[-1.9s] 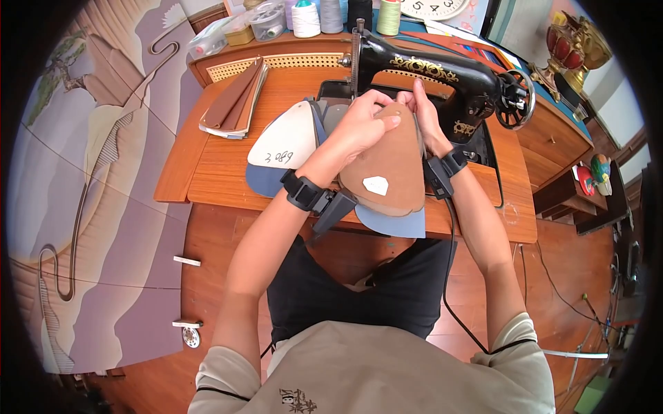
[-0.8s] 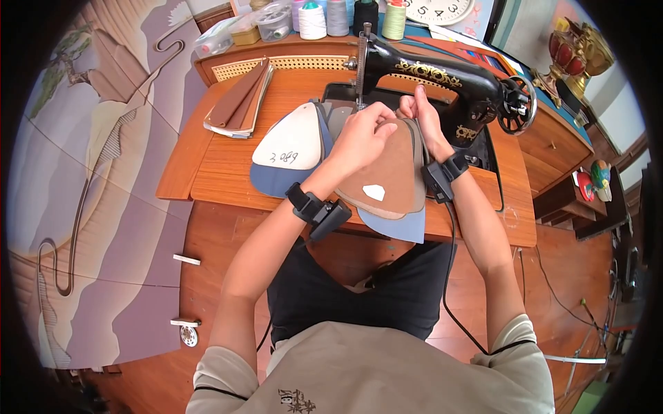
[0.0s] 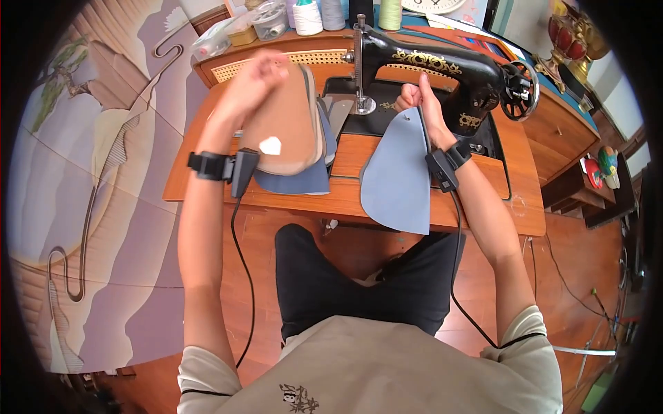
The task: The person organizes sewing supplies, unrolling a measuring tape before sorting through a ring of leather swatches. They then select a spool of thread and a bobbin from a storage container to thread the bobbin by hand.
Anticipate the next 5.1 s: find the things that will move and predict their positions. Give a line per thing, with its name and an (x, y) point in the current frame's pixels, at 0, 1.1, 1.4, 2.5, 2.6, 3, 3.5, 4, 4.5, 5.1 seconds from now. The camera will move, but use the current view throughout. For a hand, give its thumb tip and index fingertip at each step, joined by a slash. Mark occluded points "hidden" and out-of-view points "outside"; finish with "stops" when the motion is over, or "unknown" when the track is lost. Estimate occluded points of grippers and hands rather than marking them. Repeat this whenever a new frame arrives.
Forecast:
stack of brown, grey and cream leather swatches: (282, 126) (288, 141) stops
light blue leather swatches: (399, 176) (401, 164) (400, 162) (400, 164) (400, 163) (399, 166) (391, 153) (393, 152) (396, 154) (401, 155)
metal binder ring: (408, 112) (416, 98) hidden hidden hidden (420, 86) (399, 86) (403, 89) (400, 83) (407, 85)
left hand: (286, 77)/(285, 66) (404, 109)/(404, 113) (405, 106)/(404, 108) (408, 110)/(402, 105) (408, 109)/(401, 102) (399, 102)/(398, 93) (374, 83)/(366, 77) (375, 83)/(367, 74) (389, 92)/(386, 92) (400, 97)/(402, 98)
right hand: (421, 73)/(411, 103) (434, 74)/(417, 100) (430, 72)/(414, 97) (431, 68)/(425, 100) (427, 67)/(423, 98) (420, 70)/(415, 100) (406, 76)/(403, 92) (408, 78)/(397, 91) (408, 79)/(399, 91) (422, 86)/(390, 98)

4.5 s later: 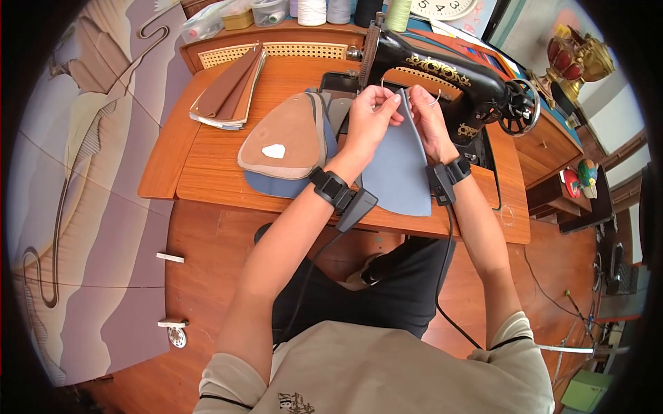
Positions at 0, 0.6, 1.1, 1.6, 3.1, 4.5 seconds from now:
light blue leather swatches: (398, 160) (403, 162) (417, 183) (429, 207) (407, 172) (405, 174)
metal binder ring: (410, 89) (417, 91) (440, 109) (464, 155) (426, 100) (423, 101)
left hand: (399, 97)/(394, 96) (410, 104)/(410, 104) (419, 104)/(424, 107) (444, 139)/(445, 144) (410, 102)/(411, 105) (420, 116)/(407, 97)
right hand: (418, 86)/(407, 97) (431, 95)/(396, 102) (451, 161)/(420, 161) (471, 184)/(460, 164) (441, 92)/(423, 104) (430, 102)/(425, 115)

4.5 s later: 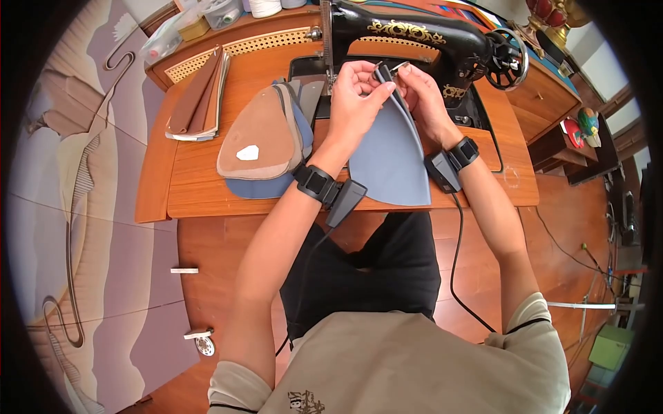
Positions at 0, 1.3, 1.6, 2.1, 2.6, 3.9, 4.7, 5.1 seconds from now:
light blue leather swatches: (391, 150) (391, 144) (390, 144) (389, 145) (392, 145) (406, 164) stops
metal binder ring: (395, 68) (391, 67) (388, 66) (391, 71) (402, 73) (403, 72) (409, 71) (414, 72)
left hand: (394, 85)/(376, 68) (381, 76)/(376, 75) (378, 74)/(375, 74) (366, 70)/(366, 69) (375, 72)/(375, 73) (394, 82)/(393, 85) (395, 82)/(396, 81) (402, 89)/(401, 86)
right hand: (403, 68)/(401, 82) (400, 69)/(403, 69) (403, 68)/(397, 65) (397, 74)/(389, 70) (403, 66)/(377, 70) (403, 65)/(400, 93) (416, 59)/(401, 92) (413, 59)/(412, 91)

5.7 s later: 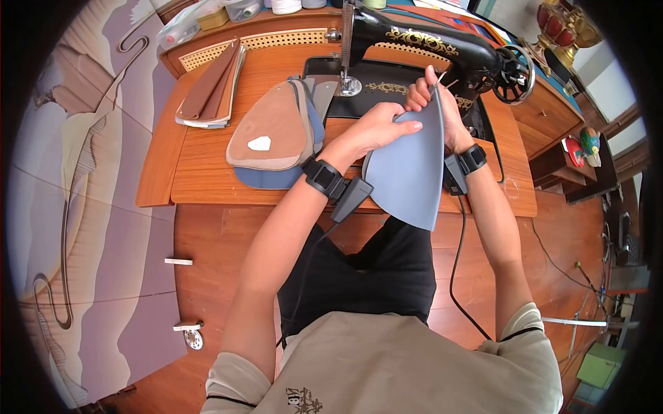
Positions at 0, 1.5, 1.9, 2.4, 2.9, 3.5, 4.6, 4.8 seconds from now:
metal binder ring: (441, 81) (412, 81) (422, 84) (421, 83) (412, 88) stops
left hand: (421, 125)/(410, 124) (396, 79)/(399, 94) (399, 80)/(401, 95) (398, 79)/(401, 93) (386, 76)/(386, 72) (311, 112)/(274, 89) (302, 112)/(277, 86) (305, 113)/(278, 86)
right hand: (432, 66)/(432, 100) (425, 70)/(398, 88) (409, 94)/(399, 98) (410, 92)/(410, 98) (407, 99)/(401, 105) (404, 103)/(400, 108) stops

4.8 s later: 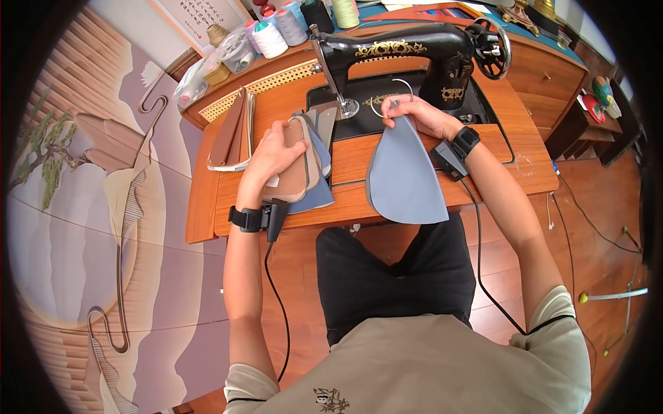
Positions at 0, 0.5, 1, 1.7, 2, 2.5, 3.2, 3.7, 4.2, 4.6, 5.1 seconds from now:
stack of brown, grey and cream leather swatches: (290, 168) (289, 171) (274, 171) (313, 133) (397, 131) (395, 146) (390, 155) (390, 153) (377, 157) (386, 157) (389, 159)
light blue leather swatches: (404, 174) (404, 174) (404, 174) (408, 177) (412, 196) (418, 199) (417, 201) (416, 201) (416, 197) (417, 199) (420, 200)
metal binder ring: (392, 98) (391, 99) (392, 98) (393, 99) (398, 93) (409, 83) (397, 91) (398, 90) (394, 96) stops
left hand: (309, 143)/(283, 125) (309, 147)/(286, 125) (287, 156)/(281, 132) (283, 119)/(288, 82) (380, 110)/(386, 94) (385, 99)/(384, 100) (399, 108)/(368, 91) (391, 105)/(375, 92) (367, 95)/(369, 84) (389, 109)/(381, 96) (396, 117)/(382, 99)
right hand: (389, 112)/(389, 118) (389, 113)/(389, 118) (390, 113)/(389, 118) (390, 113)/(390, 116) (399, 94)/(387, 102) (401, 101)/(384, 97) (393, 98)/(393, 105) (391, 101)/(390, 105) (389, 106)/(391, 111) (387, 112)/(386, 114) (392, 108)/(394, 113)

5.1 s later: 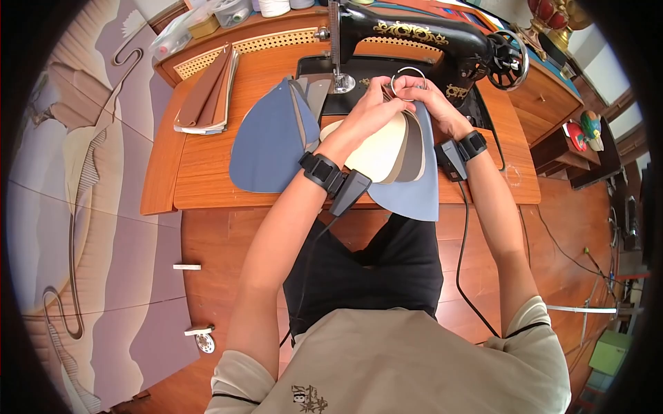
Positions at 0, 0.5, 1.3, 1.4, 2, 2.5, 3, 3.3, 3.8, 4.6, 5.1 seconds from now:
light blue leather swatches: (412, 193) (412, 192) (417, 187) (418, 187) (425, 182) (426, 183) (427, 182) (428, 181) (428, 186) stops
metal binder ring: (408, 83) (409, 80) (423, 79) (424, 79) (428, 85) (426, 87) (428, 88) hidden hidden hidden hidden
left hand: (401, 102)/(385, 82) (401, 100)/(380, 83) (387, 81)/(373, 66) (385, 81)/(371, 66) (395, 91)/(392, 82) (398, 96)/(408, 88) (395, 97)/(403, 89) (394, 94)/(392, 88) (405, 96)/(404, 89) (419, 108)/(413, 100) (423, 108)/(415, 99)
right hand: (400, 92)/(401, 98) (402, 93)/(400, 93) (402, 81)/(398, 84) (402, 81)/(399, 83) (405, 80)/(410, 79) (405, 83)/(410, 82) (407, 74)/(409, 79) (419, 62)/(410, 75) (430, 59)/(414, 79) (432, 60)/(416, 78) (427, 63)/(418, 74)

